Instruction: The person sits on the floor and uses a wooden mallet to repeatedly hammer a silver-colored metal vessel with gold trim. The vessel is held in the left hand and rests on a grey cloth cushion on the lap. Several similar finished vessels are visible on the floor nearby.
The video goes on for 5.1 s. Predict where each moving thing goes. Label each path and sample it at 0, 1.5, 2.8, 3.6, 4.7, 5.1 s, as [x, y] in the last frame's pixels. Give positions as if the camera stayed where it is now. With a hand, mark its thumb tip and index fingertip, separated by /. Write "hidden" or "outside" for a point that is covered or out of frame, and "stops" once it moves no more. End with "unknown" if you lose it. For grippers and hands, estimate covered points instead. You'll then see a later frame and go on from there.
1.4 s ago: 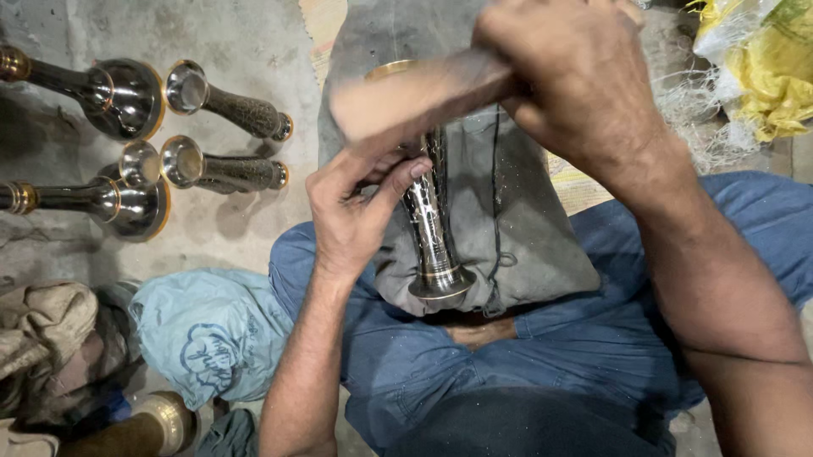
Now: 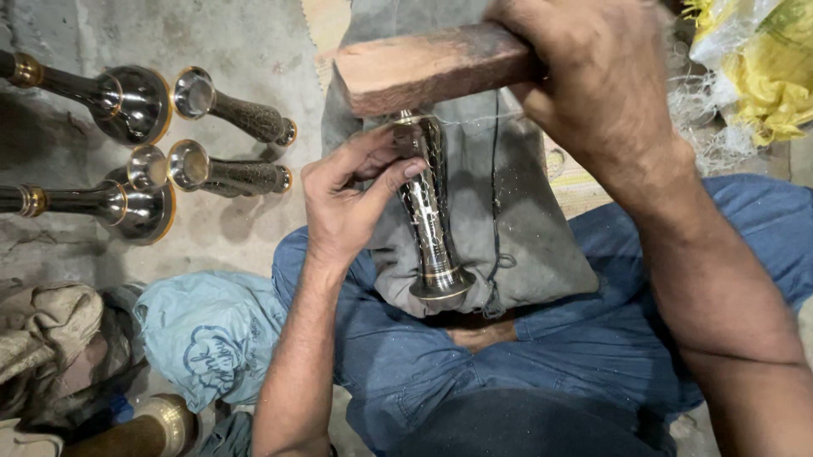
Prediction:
wooden mallet stick: [470, 61] [503, 39] [465, 94] [549, 17] [461, 76] [460, 85]
left hand: [412, 169]/[396, 132] [416, 167]/[405, 127] [411, 166]/[400, 140] [420, 159]/[410, 118] stops
right hand: [516, 57]/[511, 33] [475, 81]/[510, 53] [494, 91]/[502, 64] [493, 34]/[517, 42] [489, 54]/[501, 46] [500, 73]/[503, 58]

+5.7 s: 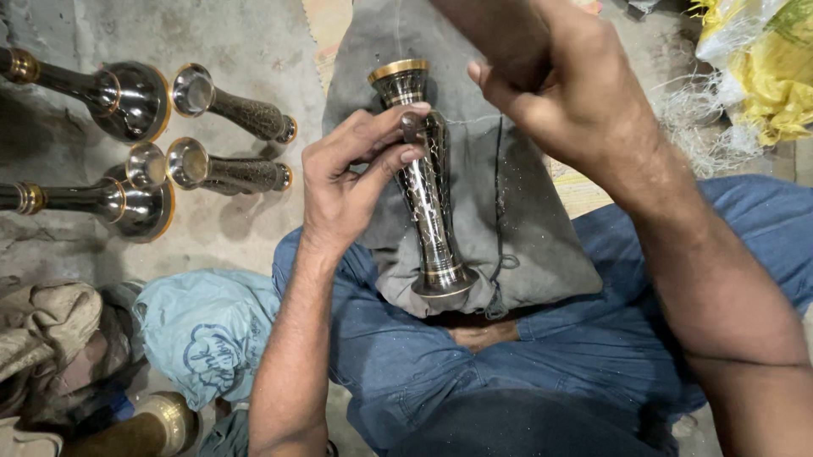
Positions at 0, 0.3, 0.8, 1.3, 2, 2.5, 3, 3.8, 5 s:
wooden mallet stick: [506, 32] [416, 78] [454, 23] [501, 29] [491, 56] [498, 43] [512, 14] [484, 64] [457, 33]
small metal chisel: [410, 132] [334, 124] [409, 121] [423, 123] [420, 124] [422, 120] [423, 116] hidden [384, 103]
left hand: [410, 158]/[406, 116] [344, 133]/[321, 104] [419, 142]/[405, 104] [431, 145]/[414, 105] [428, 144]/[416, 103] [425, 143]/[414, 99] [426, 143]/[415, 98] [423, 143]/[413, 114] [399, 122]/[376, 87]
right hand: [482, 77]/[505, 42] [403, 146]/[411, 37] [462, 86]/[490, 28] [535, 36]/[545, 1] [515, 40]/[519, 19] [508, 46]/[518, 11] [510, 37]/outside [499, 43]/[506, 15] [483, 60]/[490, 15]

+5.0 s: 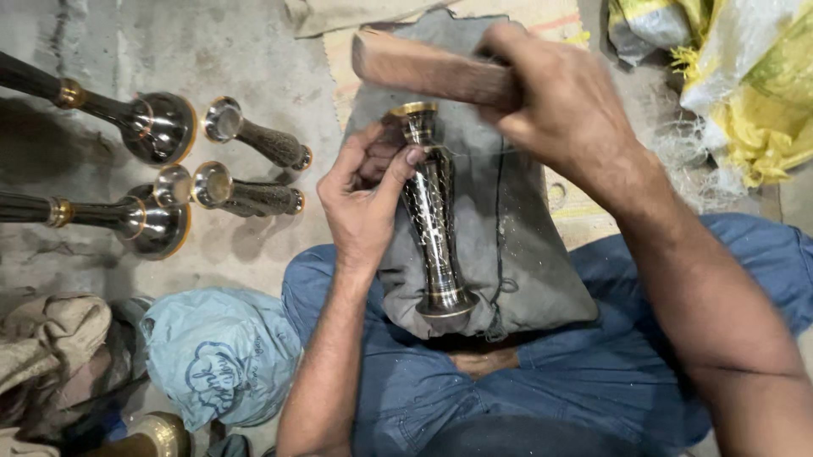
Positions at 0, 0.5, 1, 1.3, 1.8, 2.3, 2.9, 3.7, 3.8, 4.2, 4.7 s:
wooden mallet stick: [464, 79] [426, 121] [474, 81] [489, 72] [473, 100] [474, 90] [472, 103] [470, 69] [471, 95] [471, 100] [498, 42]
small metal chisel: [396, 137] [418, 157] [418, 152] [421, 151] [421, 153] [420, 156] [416, 152] stops
left hand: [409, 154]/[390, 123] [423, 173]/[409, 140] [427, 174]/[414, 140] [427, 173]/[412, 137] [423, 174]/[412, 142] [425, 175]/[417, 137] [423, 178]/[412, 151] [418, 170]/[400, 135] [420, 169]/[403, 146] [422, 172]/[408, 149] [418, 170]/[403, 134]
right hand: [487, 102]/[494, 65] [447, 182]/[425, 125] [499, 95]/[491, 43] [509, 58]/[518, 40] [495, 95]/[491, 62] [495, 80]/[500, 49] [496, 106]/[488, 65] [493, 100]/[500, 52] [502, 88]/[512, 60] [510, 108]/[503, 62] [490, 98]/[489, 80]

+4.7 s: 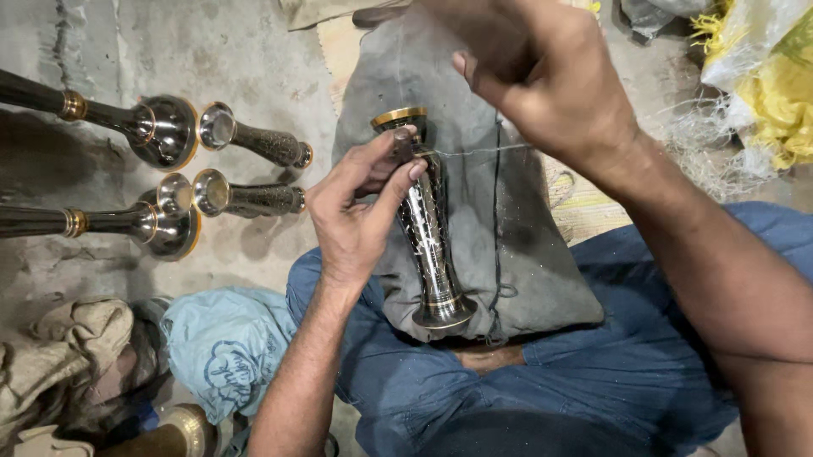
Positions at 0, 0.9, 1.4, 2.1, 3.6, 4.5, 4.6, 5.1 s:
wooden mallet stick: [489, 32] [478, 36] [442, 105] [447, 106] [452, 74] [495, 28] [455, 94] [454, 92]
left hand: [412, 172]/[394, 134] [411, 172]/[395, 136] [412, 170]/[398, 142] [409, 173]/[404, 151] [406, 168]/[384, 144] [413, 168]/[394, 131] [414, 169]/[399, 146] [414, 168]/[400, 141]
right hand: [484, 92]/[480, 74] [472, 87]/[488, 63] [487, 100]/[481, 73] [485, 94]/[479, 64] [496, 73]/[489, 38] [462, 68]/[473, 5] [494, 85]/[479, 52] [484, 71]/[489, 51]

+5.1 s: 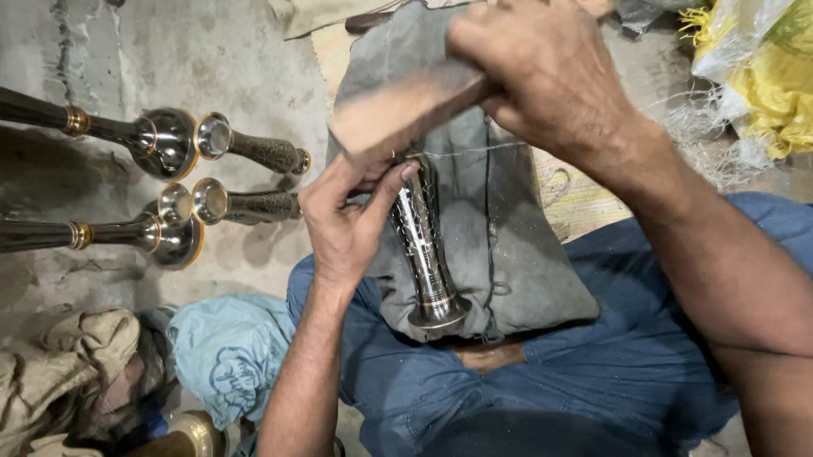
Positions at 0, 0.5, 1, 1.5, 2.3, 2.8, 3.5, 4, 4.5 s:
wooden mallet stick: [442, 94] [437, 80] [447, 39] [457, 55] [445, 74] [475, 29] [447, 44] [395, 140] [417, 120]
small metal chisel: [390, 150] [385, 150] [393, 146] [392, 145] [397, 140] [398, 139] [398, 141] [368, 214] [396, 200]
left hand: [407, 170]/[391, 143] [398, 164]/[376, 132] [403, 169]/[382, 135] [403, 163]/[380, 131] [407, 161]/[385, 121] [406, 163]/[385, 126] [406, 163]/[385, 124] [385, 223]/[359, 194] [412, 215]/[399, 187]
right hand: [471, 72]/[474, 52] [474, 63]/[473, 40] [467, 90]/[462, 64] [501, 51]/[495, 22] [468, 77]/[471, 31] [455, 69]/[474, 29] [475, 92]/[477, 47] [399, 200]/[408, 110] [448, 141]/[431, 71]

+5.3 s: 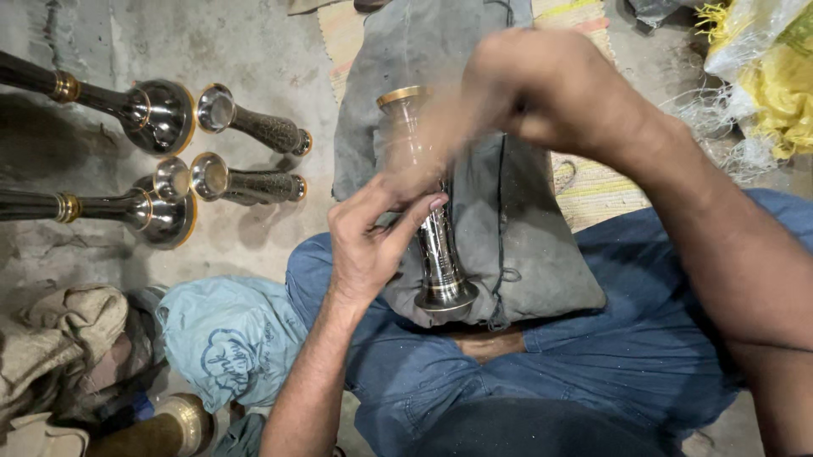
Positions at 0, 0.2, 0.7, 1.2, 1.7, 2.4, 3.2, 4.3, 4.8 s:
wooden mallet stick: [464, 117] [496, 48] [487, 85] [470, 124] [473, 127] [433, 85] [482, 114] [517, 141] [515, 143]
small metal chisel: [426, 180] [432, 179] [431, 179] hidden hidden [381, 186] hidden hidden hidden
left hand: [435, 202]/[428, 182] [433, 202]/[422, 171] [431, 203]/[417, 169] [421, 204]/[422, 183] [424, 201]/[421, 181] [389, 194]/[370, 167] [431, 200]/[423, 173] [438, 201]/[437, 159] [433, 203]/[434, 166]
right hand: [477, 111]/[481, 79] [484, 95]/[475, 39] [472, 119]/[477, 78] [475, 105]/[485, 89] [493, 101]/[491, 83] [425, 145]/[442, 68] [498, 105]/[481, 68] [537, 123]/[534, 106] [513, 118]/[529, 101]

